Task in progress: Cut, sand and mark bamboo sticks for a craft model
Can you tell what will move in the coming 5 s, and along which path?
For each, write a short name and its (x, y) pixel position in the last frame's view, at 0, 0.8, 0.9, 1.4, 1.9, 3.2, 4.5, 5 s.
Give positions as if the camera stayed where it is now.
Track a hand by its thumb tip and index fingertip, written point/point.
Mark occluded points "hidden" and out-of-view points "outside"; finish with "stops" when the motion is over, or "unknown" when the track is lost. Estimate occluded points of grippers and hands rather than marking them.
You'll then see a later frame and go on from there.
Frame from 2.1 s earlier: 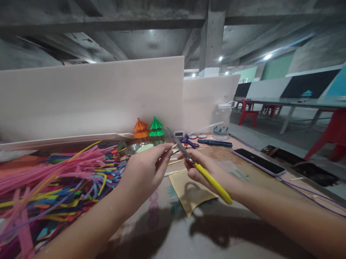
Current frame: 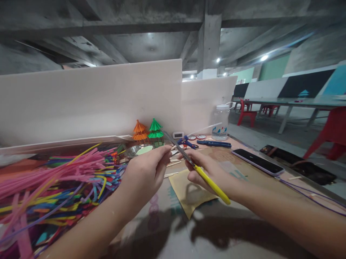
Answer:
scissors with yellow and red handles: (192, 163) (192, 163) (191, 163) (193, 164) (193, 159) (191, 164) (191, 164) (198, 149)
thin bamboo stick: (172, 148) (172, 147) (172, 148) (172, 148) (173, 146) (172, 148) (170, 148) (166, 159)
left hand: (168, 155)/(172, 151) (165, 154)/(170, 152) (167, 154)/(171, 152) (170, 155)/(171, 150) (169, 153)/(171, 149) (167, 153)/(168, 152) (166, 154)/(169, 153) (167, 163)/(170, 164)
right hand: (184, 178)/(176, 161) (186, 176)/(177, 163) (186, 177)/(176, 162) (183, 176)/(179, 164) (187, 169)/(179, 160) (181, 177)/(177, 163) (179, 176)/(178, 163) (193, 151)/(195, 145)

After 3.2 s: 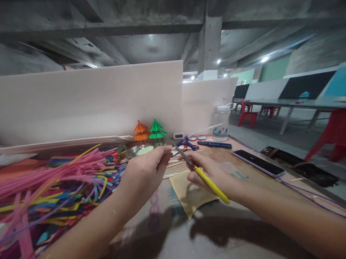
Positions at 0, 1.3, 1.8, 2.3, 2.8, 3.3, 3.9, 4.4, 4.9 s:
scissors with yellow and red handles: (192, 165) (192, 164) (198, 150) (200, 155) (200, 154) (204, 139) (194, 155) (192, 164) (192, 163)
thin bamboo stick: (173, 149) (171, 149) (167, 160) hidden hidden hidden hidden hidden hidden
thin bamboo stick: hidden hidden hidden hidden hidden (170, 150) (177, 150) (172, 148) (172, 147)
left hand: (168, 154)/(169, 153) (167, 154)/(170, 153) (167, 164)/(171, 165) (163, 166)/(163, 168) (161, 164)/(161, 166) (169, 155)/(169, 160) (174, 156)/(180, 156) (170, 152)/(173, 152) (168, 155)/(172, 151)
right hand: (182, 177)/(178, 163) (180, 176)/(178, 164) (194, 152)/(196, 146) (197, 160)/(199, 151) (198, 159)/(199, 151) (194, 146)/(190, 138) (182, 164)/(183, 158) (182, 174)/(177, 163) (183, 174)/(178, 162)

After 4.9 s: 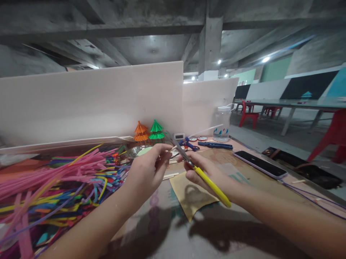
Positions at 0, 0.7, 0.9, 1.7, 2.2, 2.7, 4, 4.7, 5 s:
scissors with yellow and red handles: (192, 165) (194, 166) (193, 165) (193, 166) (193, 166) (192, 165) (192, 166) (202, 151) (200, 155)
thin bamboo stick: (172, 148) (172, 149) (171, 149) (173, 148) (173, 149) (171, 149) (172, 150) (166, 151) (165, 165)
left hand: (168, 156)/(172, 152) (168, 158)/(171, 154) (167, 157)/(170, 154) (168, 157)/(173, 153) (168, 157)/(171, 153) (167, 155)/(171, 152) (167, 155)/(172, 153) (165, 156)/(168, 156) (165, 168)/(169, 167)
right hand: (183, 175)/(178, 163) (178, 174)/(183, 166) (178, 173)/(183, 165) (181, 175)/(181, 165) (179, 174)/(182, 166) (180, 172)/(182, 165) (178, 175)/(182, 166) (200, 155)/(201, 148) (199, 160)/(200, 151)

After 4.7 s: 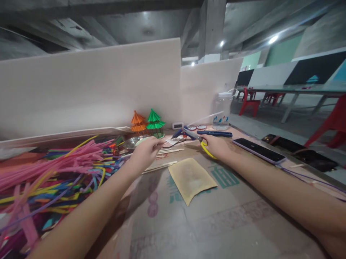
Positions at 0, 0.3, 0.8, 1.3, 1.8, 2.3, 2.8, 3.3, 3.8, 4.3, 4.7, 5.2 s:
scissors with yellow and red handles: (201, 140) (199, 144) (199, 144) (200, 143) (189, 150) (188, 155) (188, 155) (189, 155) (189, 156) (190, 152) stops
thin bamboo stick: (163, 141) (164, 155) hidden hidden hidden hidden hidden hidden hidden hidden hidden hidden
thin bamboo stick: hidden hidden hidden (173, 139) (167, 135) (168, 139) stops
left hand: (162, 146)/(165, 146) (163, 157)/(167, 157) (154, 158)/(154, 162) (168, 143)/(173, 141) (163, 140)/(168, 139) (163, 145)/(169, 141) (164, 144)/(169, 141) (165, 145)/(169, 141) (166, 146)/(169, 144) (163, 141)/(169, 144) stops
right hand: (198, 144)/(200, 137) (197, 149)/(199, 141) (197, 149)/(198, 141) (198, 147)/(199, 140) (180, 157)/(176, 150) (180, 165)/(171, 151) (180, 166)/(171, 150) (174, 165)/(176, 156) (178, 165)/(179, 158) (179, 162)/(176, 149) (176, 167)/(173, 152) (176, 160)/(178, 153)

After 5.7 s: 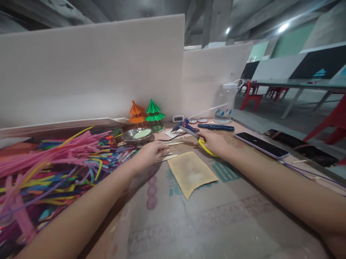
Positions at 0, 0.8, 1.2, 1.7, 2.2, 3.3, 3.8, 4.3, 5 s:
scissors with yellow and red handles: (198, 137) (196, 140) (196, 140) (197, 141) (191, 139) (191, 148) stops
thin bamboo stick: hidden hidden (173, 126) (168, 123) (169, 127) stops
left hand: (165, 150)/(168, 150) (169, 147)/(167, 143) (166, 129)/(167, 130) (162, 133)/(167, 127) (164, 134)/(170, 130) (163, 135)/(165, 143) (164, 135)/(168, 138) (163, 128)/(168, 136) (165, 130)/(166, 140)
right hand: (195, 142)/(196, 136) (194, 146)/(193, 136) (194, 146)/(195, 138) (195, 144)/(194, 138) (179, 148)/(179, 139) (178, 158)/(175, 146) (175, 158)/(179, 149) (178, 159)/(176, 143) (176, 157)/(178, 147)

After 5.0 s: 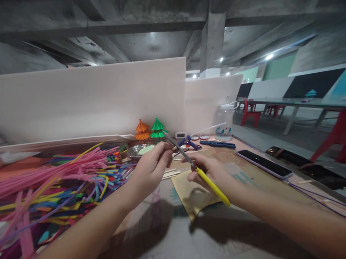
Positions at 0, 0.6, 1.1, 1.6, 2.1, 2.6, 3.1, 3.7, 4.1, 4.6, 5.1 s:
scissors with yellow and red handles: (194, 166) (199, 152) (201, 152) (202, 152) (201, 152) (199, 156) (197, 161) (198, 146) (203, 154) (204, 154) (202, 168)
thin bamboo stick: (174, 148) (181, 159) (183, 161) (187, 162) (173, 147) (174, 147) (177, 149) (169, 152) (170, 164) hidden hidden
left hand: (172, 150)/(172, 159) (180, 159)/(169, 174) (181, 168)/(183, 175) (185, 166)/(185, 172) (172, 150)/(172, 159) (172, 149)/(174, 153) (176, 154)/(180, 152) (168, 156)/(170, 157) (172, 164)/(173, 166) (180, 157)/(179, 159) (179, 164)/(183, 164)
right hand: (182, 176)/(182, 166) (185, 159)/(184, 151) (186, 163)/(185, 151) (188, 166)/(188, 151) (194, 174)/(186, 158) unknown

